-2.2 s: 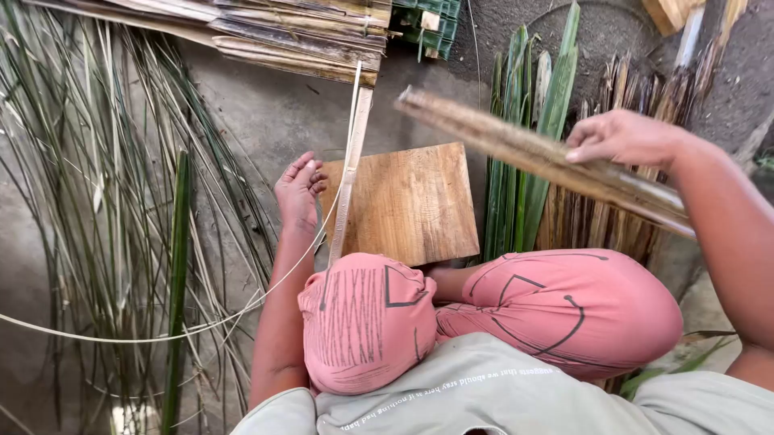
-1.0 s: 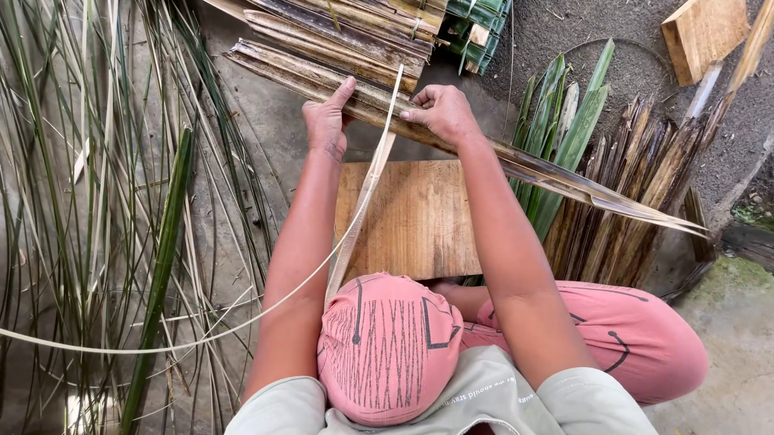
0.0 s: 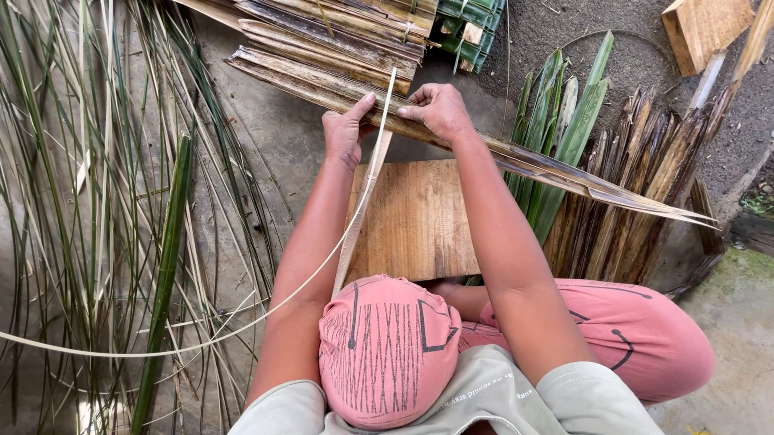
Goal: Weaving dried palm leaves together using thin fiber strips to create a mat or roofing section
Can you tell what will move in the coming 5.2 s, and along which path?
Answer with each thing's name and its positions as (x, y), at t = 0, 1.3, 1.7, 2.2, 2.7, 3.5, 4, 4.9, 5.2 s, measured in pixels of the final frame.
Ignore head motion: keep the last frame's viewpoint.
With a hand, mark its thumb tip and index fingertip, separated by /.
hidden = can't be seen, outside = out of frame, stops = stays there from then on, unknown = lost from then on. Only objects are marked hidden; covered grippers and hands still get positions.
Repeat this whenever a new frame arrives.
dried brown palm leaf: (460, 139) (482, 133) (488, 141) (445, 151) (395, 170) (462, 139) (471, 141) stops
dried brown palm leaf: hidden hidden hidden hidden (396, 168) (366, 225) stops
left hand: (375, 93)/(363, 101) (360, 156)/(364, 149) (375, 123)/(365, 114) (323, 110)/(324, 98) (334, 130)/(327, 108) (306, 144)/(296, 135) (368, 95)/(360, 105) (377, 100)/(369, 110) (379, 100)/(370, 110)
right hand: (399, 115)/(408, 106) (410, 145)/(411, 152) (417, 128)/(418, 122) (388, 141)/(389, 136) (380, 159)/(377, 153) (408, 110)/(410, 114) (403, 119)/(409, 108) stops

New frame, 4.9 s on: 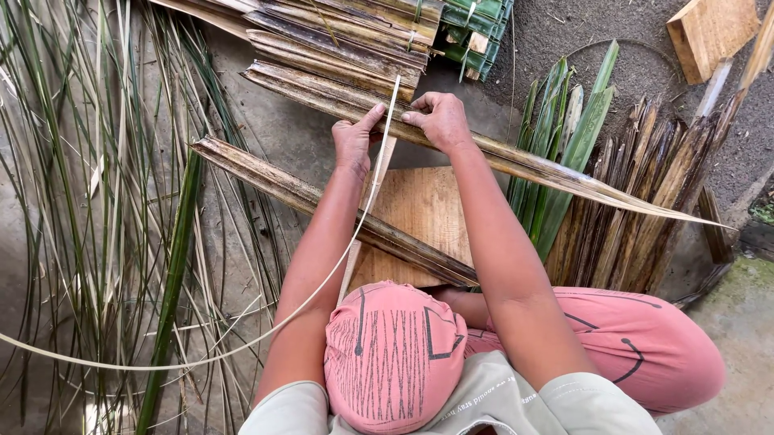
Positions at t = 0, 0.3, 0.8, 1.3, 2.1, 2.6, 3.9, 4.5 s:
dried brown palm leaf: (478, 146) (480, 148) (480, 147) (487, 148) (487, 151) (487, 139) (404, 101) (287, 49)
left hand: (382, 104)/(375, 114) (385, 104)/(375, 114) (383, 107)/(372, 116) (385, 105)/(371, 120) (381, 104)/(369, 114) (384, 105)/(371, 123) (375, 82)/(371, 70) (292, 67)/(257, 50)
right hand: (405, 120)/(412, 110) (404, 120)/(412, 110) (427, 112)/(425, 107) (406, 131)/(417, 124) (393, 117)/(410, 120) (393, 112)/(395, 113) (409, 106)/(410, 94) (403, 75)/(407, 73)

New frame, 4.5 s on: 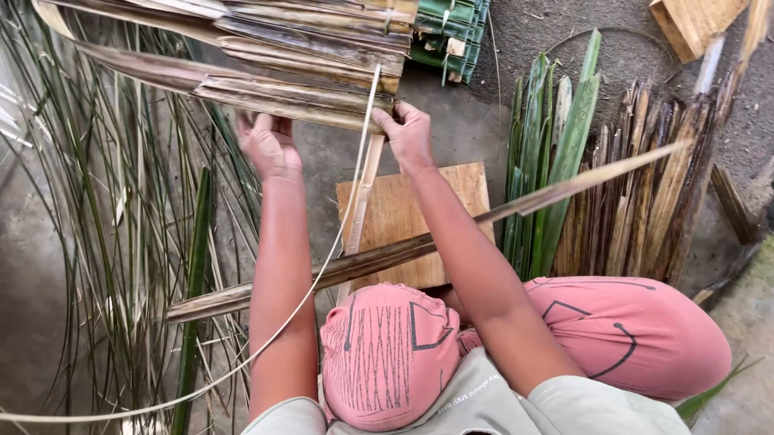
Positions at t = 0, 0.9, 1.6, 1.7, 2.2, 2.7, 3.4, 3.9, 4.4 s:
dried brown palm leaf: (260, 97) (263, 102) (256, 105) (256, 105) (260, 95) (271, 91) (271, 89) (271, 84) (275, 82)
left hand: (270, 110)/(236, 98) (337, 99)/(323, 104) (337, 106)/(327, 97) (338, 105)/(330, 102) (340, 95)/(326, 101) (343, 93)/(331, 102) (350, 98)/(337, 103) (356, 95)/(343, 102) (359, 97)/(346, 100)
right hand: (372, 109)/(376, 106) (376, 118)/(379, 115) (375, 116)/(378, 114) (378, 113)/(381, 111) (383, 124)/(389, 127) (386, 116)/(382, 121) (383, 123)/(379, 124) (393, 109)/(382, 118) (396, 107)/(384, 118)

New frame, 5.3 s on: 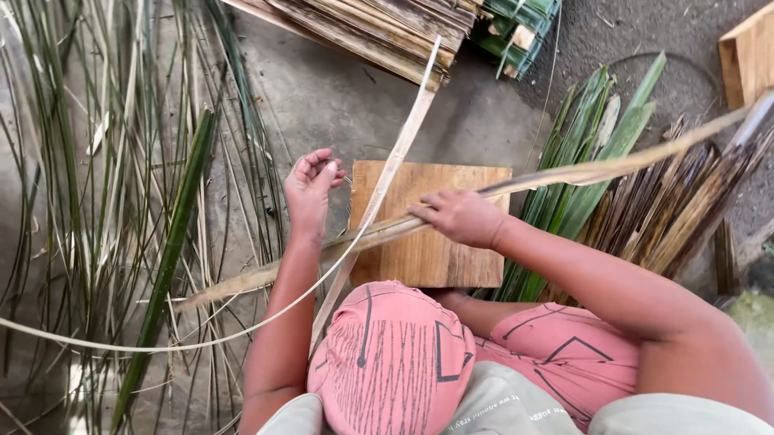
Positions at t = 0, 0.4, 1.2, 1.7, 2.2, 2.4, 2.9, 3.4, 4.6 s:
dried brown palm leaf: (453, 205) (401, 152) (462, 129) (481, 127) (486, 128) (491, 128) (515, 142) (515, 138) (551, 144)
left hand: (335, 166)/(328, 153) (274, 156)/(232, 147) (375, 77)/(370, 76) (377, 76)/(371, 77) (404, 89)/(401, 91) (406, 90)/(402, 89) (415, 86)/(396, 103) (410, 91)/(397, 97) (408, 151)/(443, 142)
right hand: (427, 221)/(411, 206) (456, 157)/(445, 146) (470, 119)/(476, 106) (421, 109)/(436, 99) (423, 109)/(438, 99) (424, 107)/(439, 95) (434, 121)/(447, 116) (410, 111)/(427, 112) (431, 106)/(440, 112)

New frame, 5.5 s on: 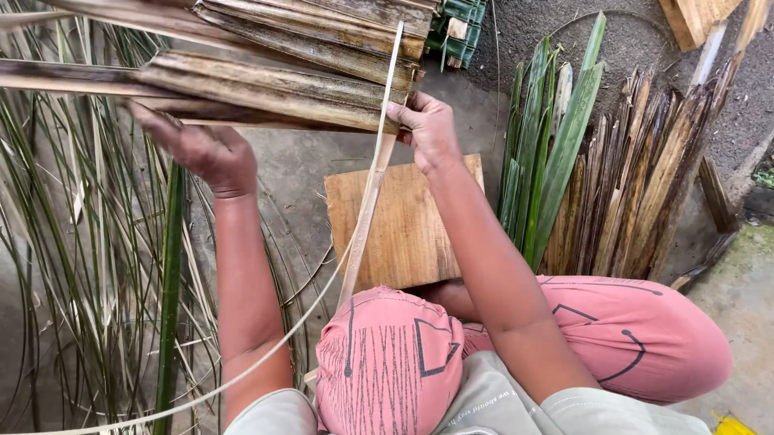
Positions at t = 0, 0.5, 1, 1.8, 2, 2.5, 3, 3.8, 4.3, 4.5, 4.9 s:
dried brown palm leaf: (230, 92) (248, 78) (249, 90) (249, 84) (249, 81) (248, 82) (252, 82) (269, 79) (270, 81) (270, 70) (269, 71)
left hand: (199, 107)/(126, 111) (351, 111)/(355, 116) (373, 90)/(361, 97) (370, 100)/(356, 81) (373, 101)/(359, 78) (374, 103)/(360, 75) (372, 101)/(368, 98) (374, 94)/(354, 106) (369, 85)/(354, 102) (374, 91)/(357, 95) (386, 91)/(361, 94)
right hand: (390, 107)/(392, 98) (383, 97)/(394, 100) (391, 92)/(412, 86) (409, 72)/(402, 67) (388, 86)/(405, 68) (399, 85)/(403, 64) (404, 80)/(408, 83) (396, 115)/(395, 124) (405, 110)/(402, 113) (409, 109)/(404, 114) (412, 99)/(406, 108)

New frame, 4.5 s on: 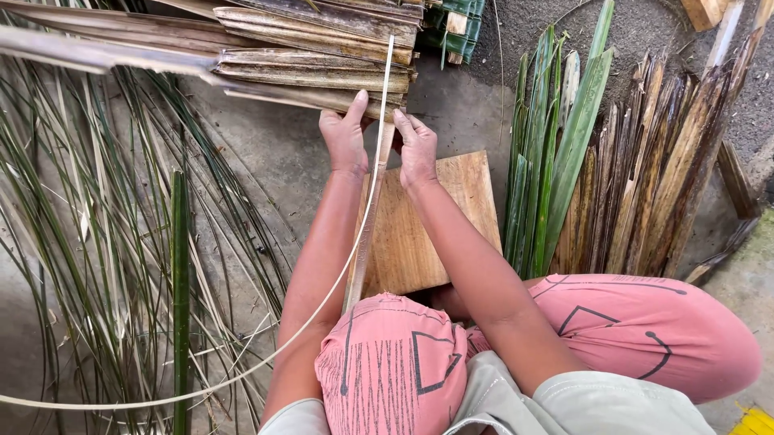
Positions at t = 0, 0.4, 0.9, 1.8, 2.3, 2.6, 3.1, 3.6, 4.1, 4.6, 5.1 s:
dried brown palm leaf: (254, 82) (252, 83) (246, 80) (238, 77) (231, 77) (235, 81) (236, 85) (238, 85) (243, 80) (250, 80) (252, 78)
thin yellow-green fiber strip: outside outside outside outside outside outside (579, 2) outside (742, 27) (634, 103) (635, 110)
left hand: (363, 95)/(345, 99) (374, 94)/(350, 99) (360, 93)/(353, 96) (364, 73)/(349, 92) (365, 66)/(353, 91) (352, 77)/(355, 89) (351, 81)/(346, 84) (353, 81)/(352, 86) (365, 80)/(358, 92) (368, 84)/(362, 92) (370, 85)/(365, 94)
right hand: (398, 111)/(394, 117) (400, 101)/(395, 110) (399, 75)/(421, 51) (374, 75)/(383, 53) (371, 76)/(380, 58) (413, 29)/(418, 21) (296, 14)/(292, 2) (412, 4)/outside (389, 60)/(394, 59) (385, 63)/(388, 64) (390, 63)/(394, 62)

